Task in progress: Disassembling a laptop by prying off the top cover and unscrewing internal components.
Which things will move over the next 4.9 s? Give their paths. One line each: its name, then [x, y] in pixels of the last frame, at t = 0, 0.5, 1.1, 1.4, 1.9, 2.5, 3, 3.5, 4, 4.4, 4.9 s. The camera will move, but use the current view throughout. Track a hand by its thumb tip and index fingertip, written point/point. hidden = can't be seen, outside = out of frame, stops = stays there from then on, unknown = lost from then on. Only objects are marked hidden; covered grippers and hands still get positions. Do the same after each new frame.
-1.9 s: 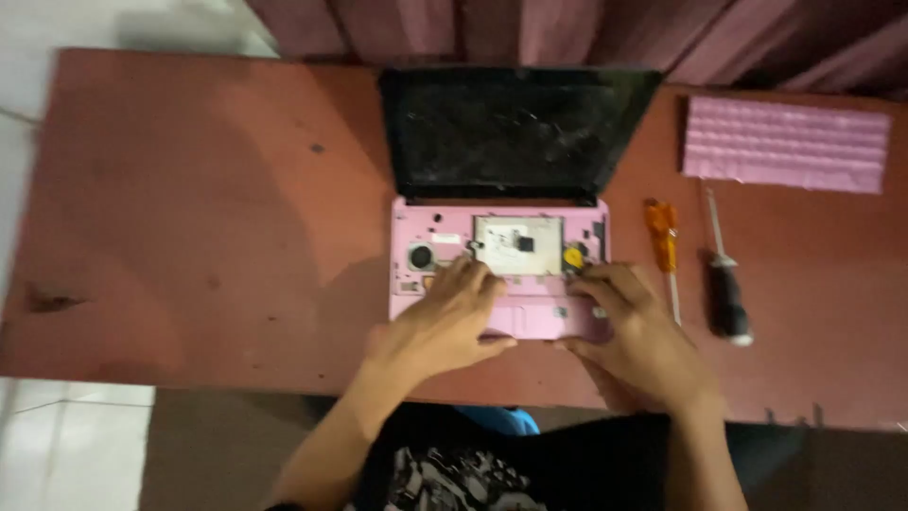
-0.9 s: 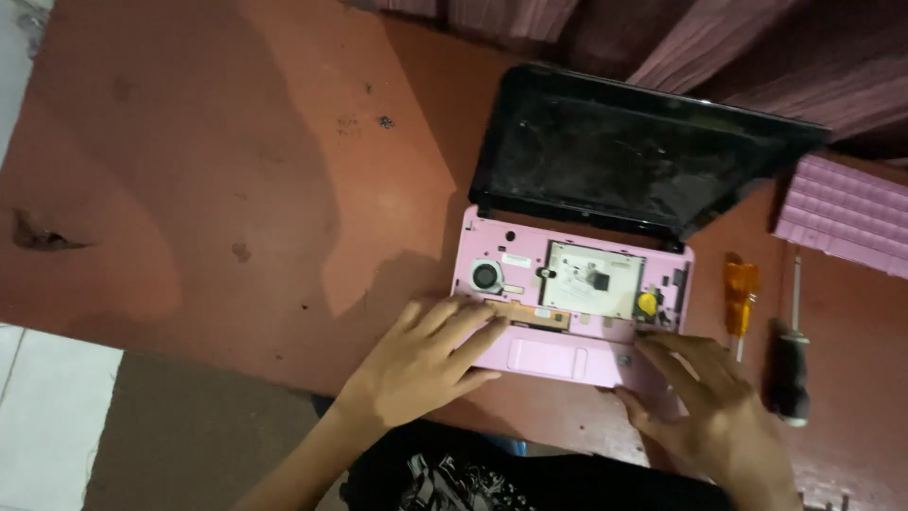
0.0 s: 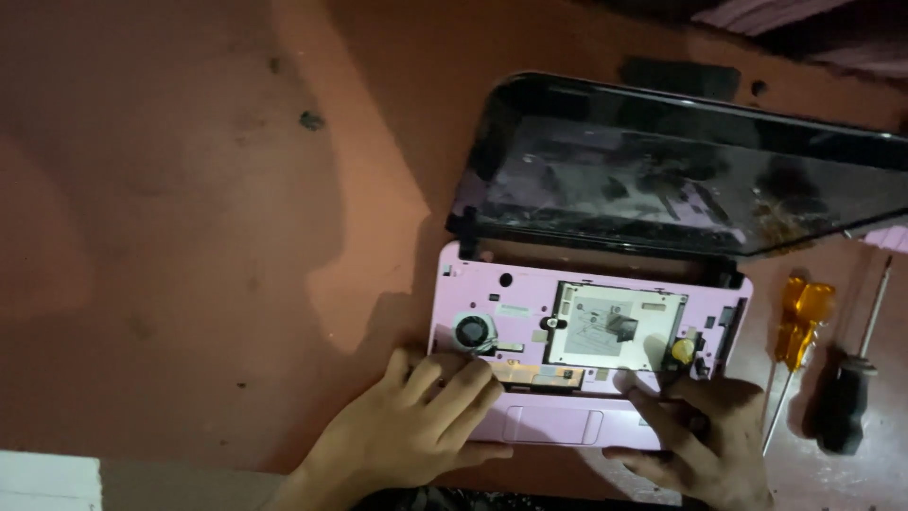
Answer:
pink laptop top cover: [585, 352] [561, 366] [592, 373] [590, 378] [589, 376] [586, 373] [601, 387] [601, 376] [593, 363] [585, 345] [584, 333]
open laptop with black screen: [596, 255] [596, 255] [596, 255] [596, 255] [596, 255] [596, 255] [596, 255] [596, 255] [625, 243] [613, 226] [610, 216]
left hand: [509, 443]/[491, 370] [502, 461]/[478, 379] [481, 414]/[484, 363] [487, 422]/[506, 363] [516, 444]/[508, 385] [526, 448]/[520, 387] [531, 438]/[519, 401] [537, 490]/[456, 308] [464, 269]/[429, 253] [448, 251]/[430, 236] [574, 270]/[599, 239]
right hand: [602, 453]/[626, 381] [605, 454]/[635, 396] [643, 490]/[689, 449] [652, 478]/[679, 449] [668, 470]/[692, 478] [690, 443]/[732, 399] [689, 501]/[778, 375] [778, 322]/[760, 310] [794, 340]/[771, 324] [780, 293]/[764, 291] [772, 299]/[761, 296]

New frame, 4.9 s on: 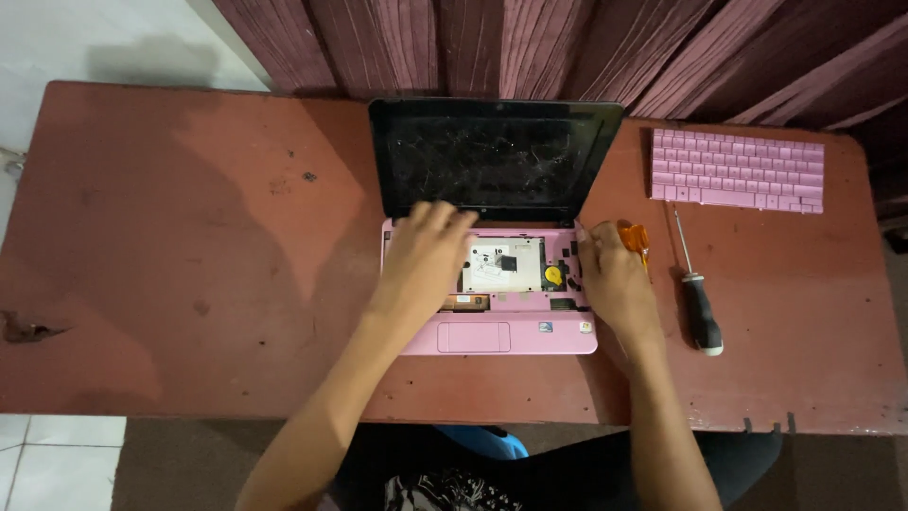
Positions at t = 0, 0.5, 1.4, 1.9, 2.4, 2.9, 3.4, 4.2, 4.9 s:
left hand: [464, 242]/[470, 220] [474, 235]/[477, 229] [477, 230]/[474, 229] [512, 301]/[495, 229] [507, 374]/[518, 246] [504, 368]/[505, 267] [512, 370]/[495, 259] [496, 245]/[503, 227] [492, 248]/[497, 227]
right hand: [580, 237]/[587, 249] [585, 239]/[590, 250] [586, 247]/[592, 246] [595, 246]/[589, 251] [594, 244]/[588, 245] [576, 340]/[591, 304] [515, 360]/[539, 303] [486, 341]/[514, 268] [471, 346]/[507, 264]

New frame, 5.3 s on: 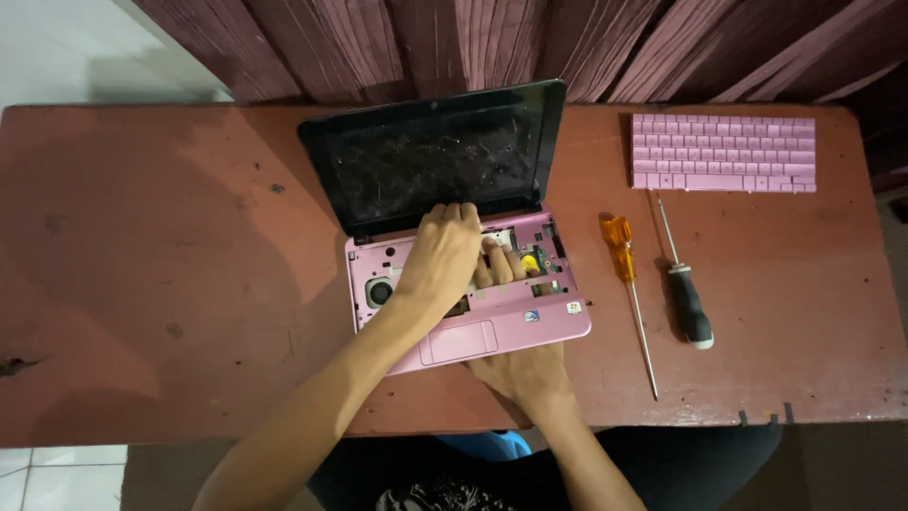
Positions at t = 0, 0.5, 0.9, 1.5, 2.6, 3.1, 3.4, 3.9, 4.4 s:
pink laptop top cover: [468, 294] [465, 294] [464, 296] [462, 296] [465, 293] [466, 294] [463, 294] [462, 289] [473, 263]
left hand: [470, 235]/[468, 222] [470, 257]/[476, 225] [506, 227]/[502, 229] [490, 229]/[499, 235] [483, 229]/[482, 217] [489, 258]/[477, 224] [451, 235]/[441, 230] [444, 243]/[444, 220] [447, 212]/[447, 210]
right hand: [445, 330]/[468, 256] [452, 335]/[471, 258] [456, 330]/[470, 260] [449, 334]/[466, 258] [454, 321]/[473, 251] [465, 323]/[471, 267] [458, 327]/[463, 257] [452, 325]/[469, 253] [437, 341]/[474, 288]

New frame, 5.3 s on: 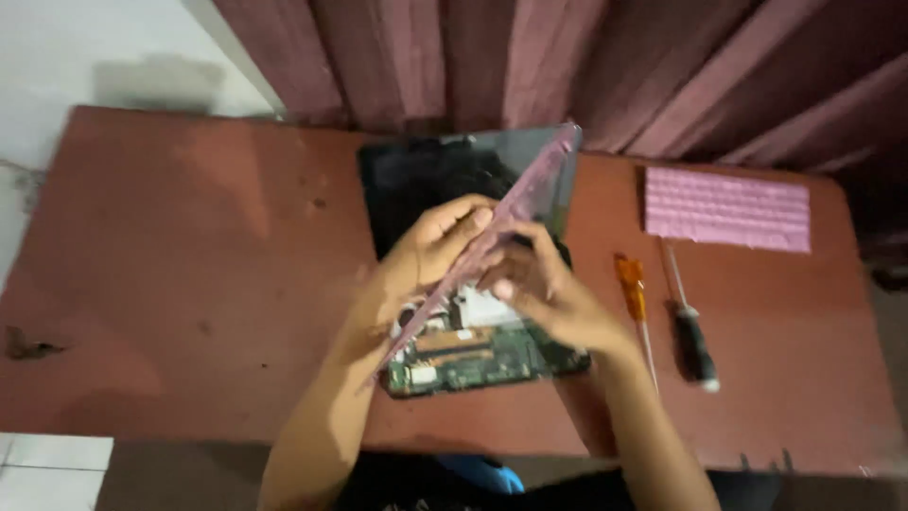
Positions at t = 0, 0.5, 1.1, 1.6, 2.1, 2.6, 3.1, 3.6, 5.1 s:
pink laptop top cover: [475, 248] [383, 237] [452, 271] [455, 308] [459, 332] [460, 335] [464, 319] [463, 297] [510, 230]
left hand: [480, 219]/[499, 217] [445, 185]/[464, 180] [470, 216]/[474, 216] [482, 301]/[497, 282] [494, 315]/[496, 314] [489, 316]/[499, 317] [476, 309]/[486, 300] [439, 297]/[502, 246] [384, 245]/[395, 176]
right hand: [502, 290]/[501, 223] [515, 270]/[498, 250] [597, 252]/[566, 235] [623, 296]/[588, 270] [617, 312]/[589, 283] [624, 309]/[590, 282] [600, 301]/[574, 274] [617, 298]/[616, 268] [649, 235]/[635, 236]

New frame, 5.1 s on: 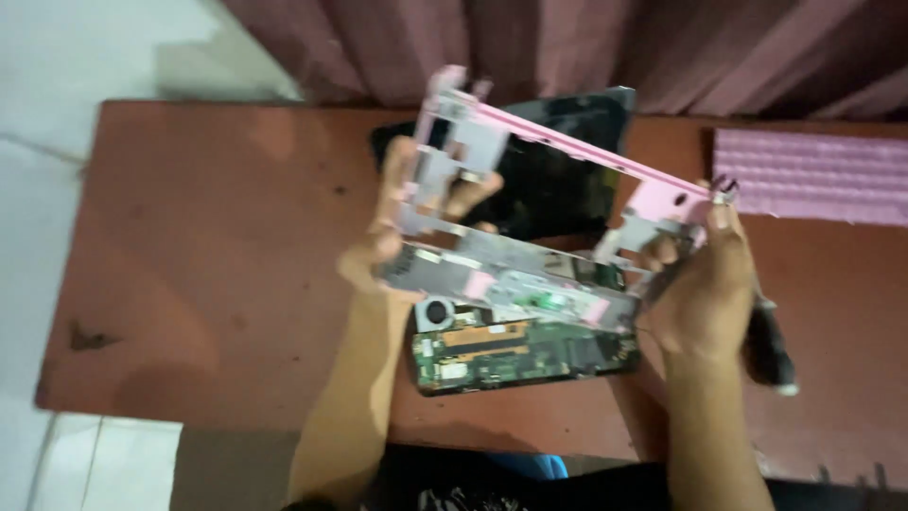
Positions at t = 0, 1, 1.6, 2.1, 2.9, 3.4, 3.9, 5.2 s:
pink laptop top cover: [546, 220] [528, 219] [526, 216] [522, 226] [548, 204] [544, 186] [451, 180] [835, 309]
left hand: [400, 245]/[409, 164] [385, 258]/[397, 149] [372, 246]/[389, 147] [365, 242]/[382, 153] [353, 265]/[444, 140] [577, 328]/[563, 198] [512, 325]/[508, 187] [702, 438]/[762, 410]
right hand: [724, 219]/[705, 218] [691, 208]/[684, 182] [696, 212]/[682, 197] [701, 223]/[683, 207] [736, 215]/[722, 190] [728, 204]/[700, 192] [667, 234]/[663, 204] [847, 382]/[844, 359]

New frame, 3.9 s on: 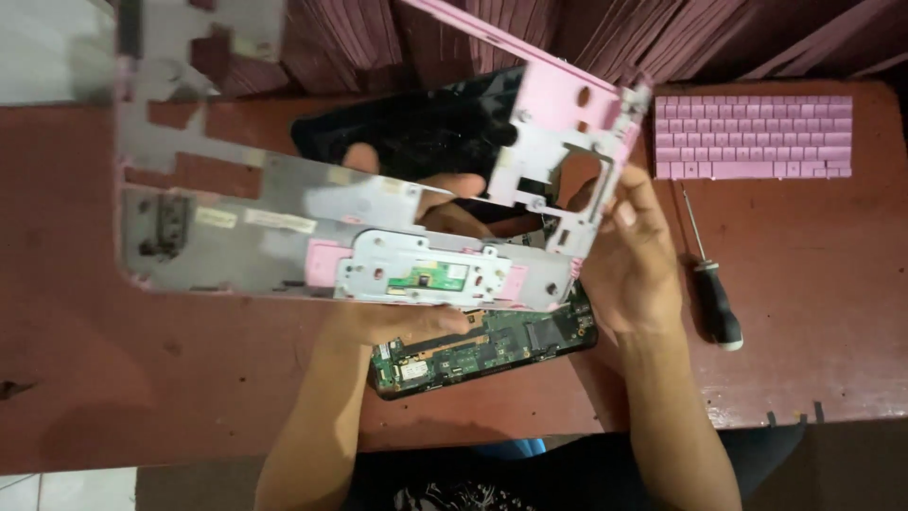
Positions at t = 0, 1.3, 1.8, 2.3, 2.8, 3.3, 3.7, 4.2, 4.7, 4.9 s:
pink laptop top cover: [376, 170] [772, 270] [864, 301] [856, 271] [846, 264] [821, 263] stops
black-handled screwdriver: [711, 287] [711, 287] [718, 303] [702, 304] [716, 286] [714, 284] [708, 286] [719, 291] [710, 302] [716, 299]
left hand: [460, 327]/[439, 176] [660, 412]/[716, 382] [748, 404]/[766, 354] [729, 375]/[749, 347] [746, 350]/[758, 324] [731, 333]/[733, 326] [728, 329]/[729, 327] [738, 327]/[741, 329] [638, 289]/[640, 289] [489, 252]/[505, 266]
right hand: [616, 212]/[610, 179] [787, 336]/[784, 314] [890, 351]/[885, 352] [904, 330]/[893, 338] [905, 336]/[868, 347] [892, 323]/[887, 336] [829, 316]/[826, 328] [727, 344]/[745, 329] [671, 335]/[731, 315] [700, 331]/[732, 305]

